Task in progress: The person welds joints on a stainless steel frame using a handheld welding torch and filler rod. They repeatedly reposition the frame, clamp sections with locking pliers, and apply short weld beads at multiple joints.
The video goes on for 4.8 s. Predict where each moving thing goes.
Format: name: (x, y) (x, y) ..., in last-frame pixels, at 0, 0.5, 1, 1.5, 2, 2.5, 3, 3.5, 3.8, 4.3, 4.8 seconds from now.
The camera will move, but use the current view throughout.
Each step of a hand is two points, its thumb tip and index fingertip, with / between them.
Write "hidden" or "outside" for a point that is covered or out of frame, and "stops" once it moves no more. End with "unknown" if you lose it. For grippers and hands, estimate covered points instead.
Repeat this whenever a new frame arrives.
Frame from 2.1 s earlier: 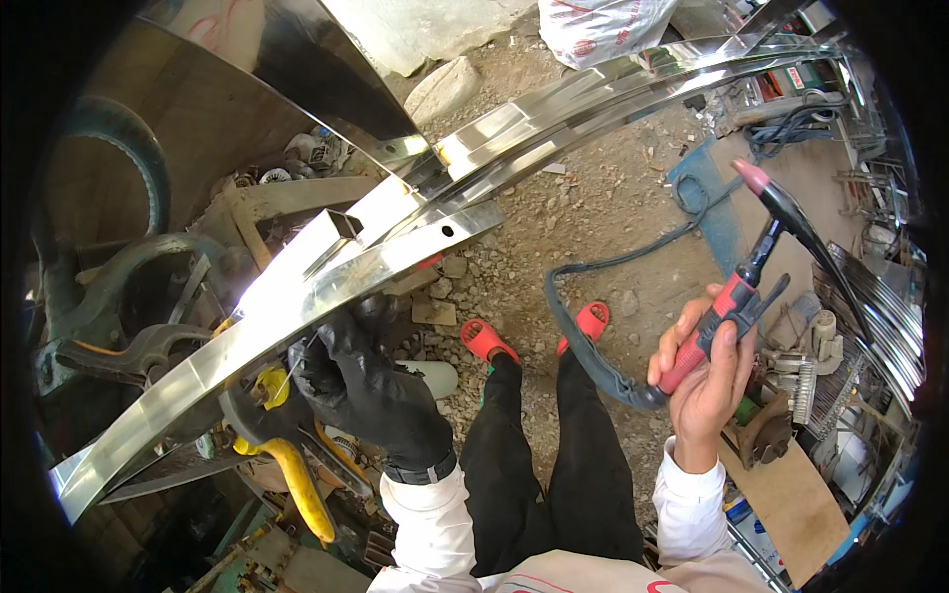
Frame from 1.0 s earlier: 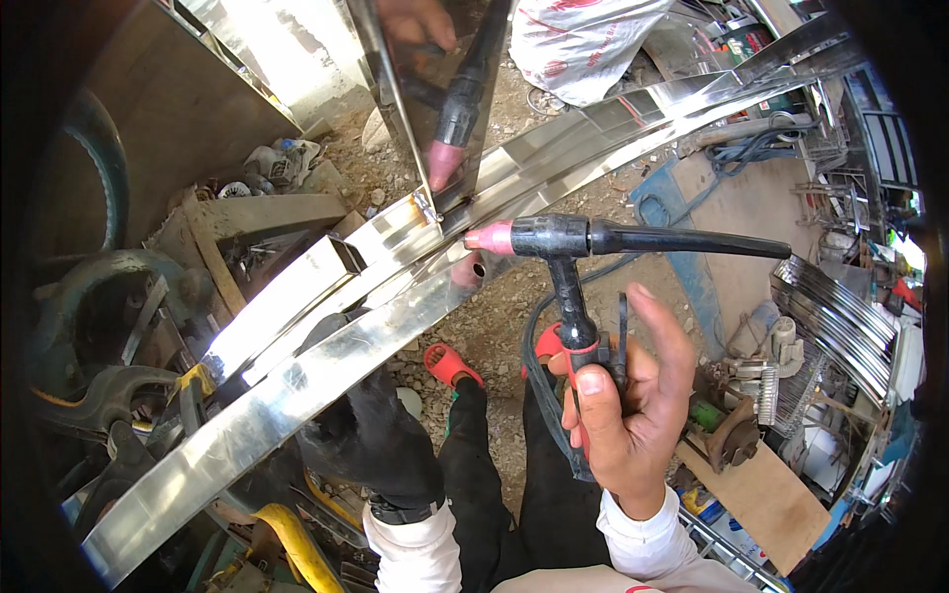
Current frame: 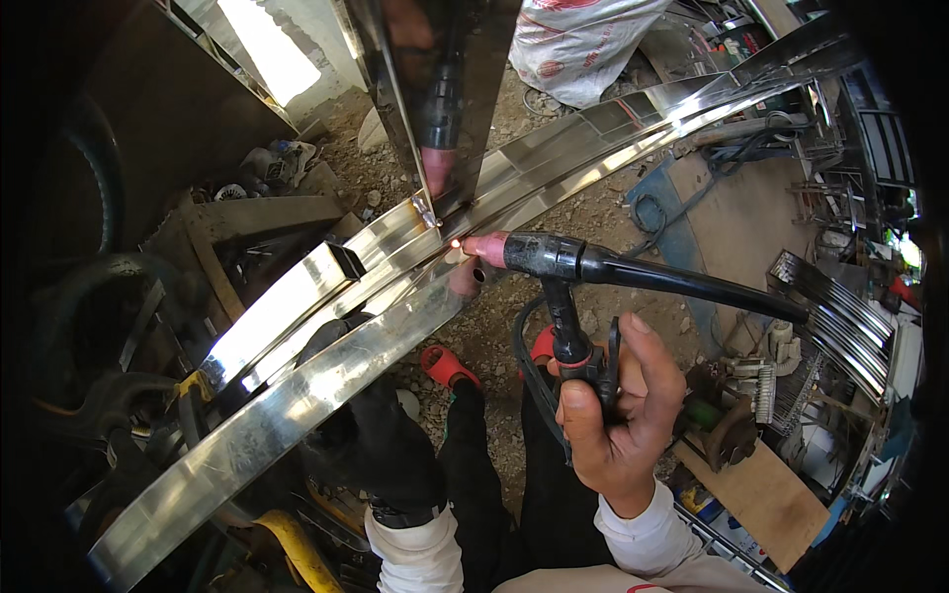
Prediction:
TIG welding torch with red handle and pink nozzle: (571, 348) (571, 341) (598, 338) (611, 318) (616, 318) (604, 322) (600, 328) (598, 325) (594, 320) (596, 324) (671, 316)
thin metal filler rod: hidden hidden (311, 436) (295, 438) (321, 413) (320, 413) (319, 414) (322, 410) (322, 408) (315, 411) (371, 381)
left hand: (357, 366)/(324, 343) (350, 376)/(341, 350) (338, 402)/(306, 382) (361, 390)/(357, 361) (390, 383)/(374, 332) (388, 366)/(329, 341) (360, 386)/(332, 337) (370, 369)/(355, 322) (376, 355)/(359, 328) (364, 380)/(360, 339) (355, 393)/(358, 372)
right hand: (558, 396)/(615, 327) (565, 389)/(616, 314) (568, 385)/(612, 307) (596, 366)/(644, 290) (583, 376)/(633, 301) (572, 380)/(625, 307) (564, 381)/(629, 309) (568, 381)/(628, 309) (564, 377)/(624, 306) (564, 378)/(623, 305) (646, 348)/(655, 310)

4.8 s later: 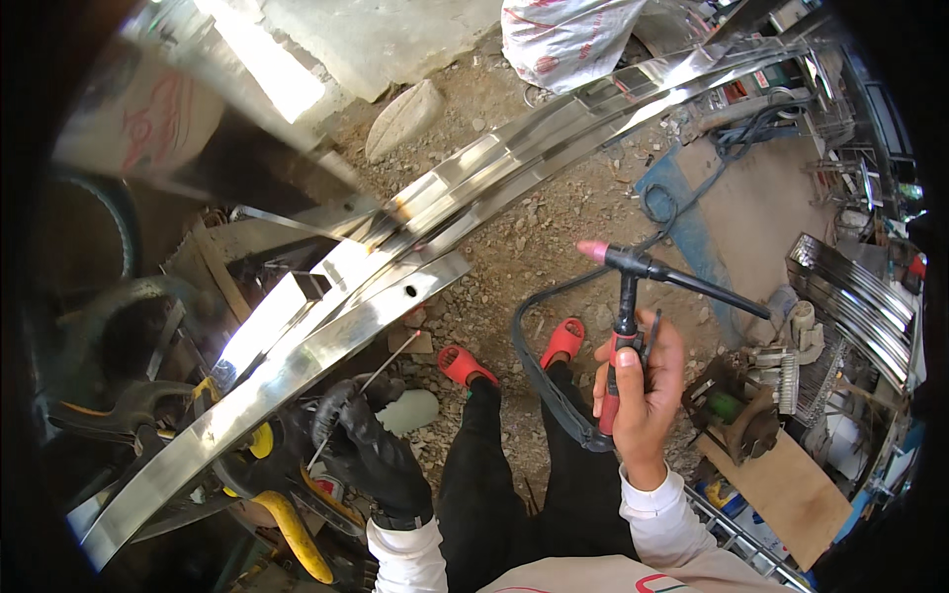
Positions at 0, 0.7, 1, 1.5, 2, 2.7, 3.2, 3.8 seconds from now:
TIG welding torch with red handle and pink nozzle: (626, 326) (807, 327) (822, 349) (908, 278) hidden (823, 77) (817, 94) hidden
thin metal filler rod: (360, 391) (737, 325) (802, 305) hidden hidden hidden hidden (856, 160)
left hand: (345, 402)/(350, 384) (728, 299)/(727, 284) (794, 329)/(799, 307) (815, 291)/(819, 268) (835, 189)/(827, 182) (817, 182)/(808, 171) (796, 238)/(780, 237) (858, 163)/(852, 159)
right hand: (621, 352)/(635, 312) (767, 335)/(750, 328) (810, 341)/(797, 338) (895, 269)/(882, 259) unknown

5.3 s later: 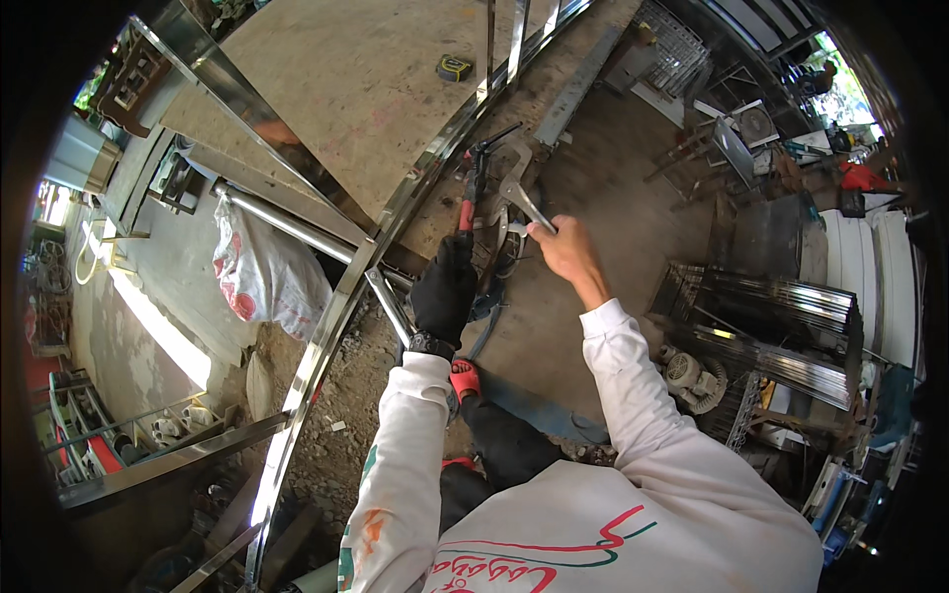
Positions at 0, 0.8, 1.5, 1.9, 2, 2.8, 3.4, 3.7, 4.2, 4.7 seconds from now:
TIG welding torch with red handle and pink nozzle: (472, 193) (469, 200) (494, 205) stops
locking C-clamp pliers: (519, 196) (526, 161) (582, 149) (484, 448) (444, 488) (341, 547) (400, 533) (361, 552) (300, 561) (299, 549)
left hand: (464, 255)/(456, 250) (472, 253)/(456, 247) (478, 252)/(465, 229) (496, 480)/(468, 436) (475, 506)/(450, 471) (272, 553)/(256, 539) (231, 529)/(231, 514) (247, 531)/(249, 520) (264, 538)/(263, 524) (260, 533)/(265, 525)
right hand: (531, 224)/(549, 239) (529, 147)/(553, 138) (607, 170)/(633, 164) (521, 480)/(523, 468) (485, 512)/(485, 498) (378, 576)/(355, 552) (427, 565)/(413, 540) (397, 579)/(379, 553) (353, 579)/(327, 557) (351, 571)/(331, 551)

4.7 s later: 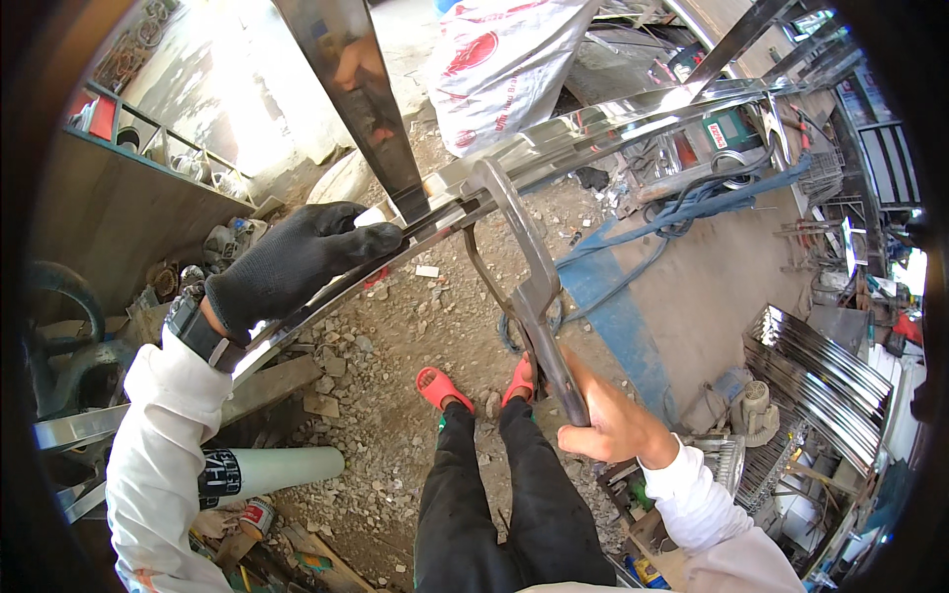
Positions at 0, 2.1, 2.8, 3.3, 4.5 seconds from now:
locking C-clamp pliers: (534, 304) (479, 334) (476, 326) (450, 335) (481, 338)
left hand: (377, 240)/(390, 239) (381, 245)/(376, 250) (382, 235)/(379, 242) (367, 256)/(369, 231) (277, 269)/(290, 241)
right hand: (562, 433)/(536, 370) (532, 431)/(518, 381) (520, 423)/(503, 365) (502, 425)/(497, 376) (526, 450)/(490, 426)

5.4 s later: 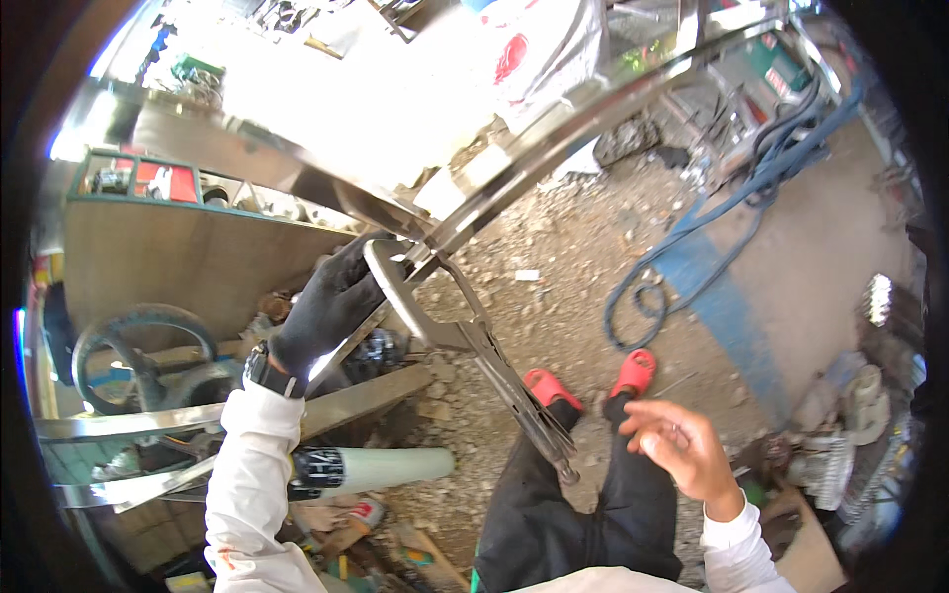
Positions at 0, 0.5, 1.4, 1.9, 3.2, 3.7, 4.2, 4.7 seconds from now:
TIG welding torch with red handle and pink nozzle: hidden hidden hidden hidden hidden hidden (736, 225) (631, 272)
thin metal filler rod: hidden hidden hidden hidden hidden (556, 436) (348, 335) (367, 335)
left hand: (387, 279)/(397, 254) (429, 279)/(403, 245) (378, 383)/(371, 349) (874, 107)/(867, 95) (828, 50)/(822, 47) (541, 463)/(528, 396) (325, 343)/(342, 319) (382, 330)/(382, 308)
right hand: (643, 442)/(632, 408) (477, 232)/(468, 190) (870, 286)/(878, 258) (830, 61)/(840, 75) unknown

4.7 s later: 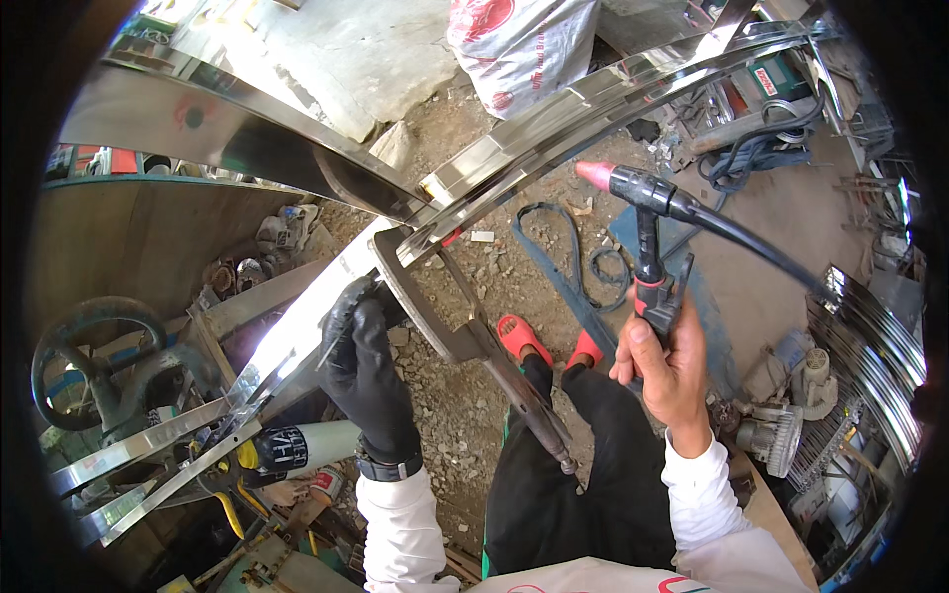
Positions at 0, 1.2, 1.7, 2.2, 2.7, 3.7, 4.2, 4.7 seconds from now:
TIG welding torch with red handle and pink nozzle: (649, 276) (565, 273) (532, 292) (524, 302) (532, 298) (543, 518) (499, 511) (351, 331)
thin metal filler rod: (346, 323) (342, 340) (344, 342) (340, 344) (347, 338) (332, 334) (340, 337) (350, 337)
right hand: (632, 322)/(637, 311) (590, 321)/(643, 253) (524, 346)/(566, 267) (512, 349)/(543, 278) (516, 355)/(562, 280) (551, 547)/(601, 475) (503, 522)/(596, 475) (539, 337)/(587, 263)

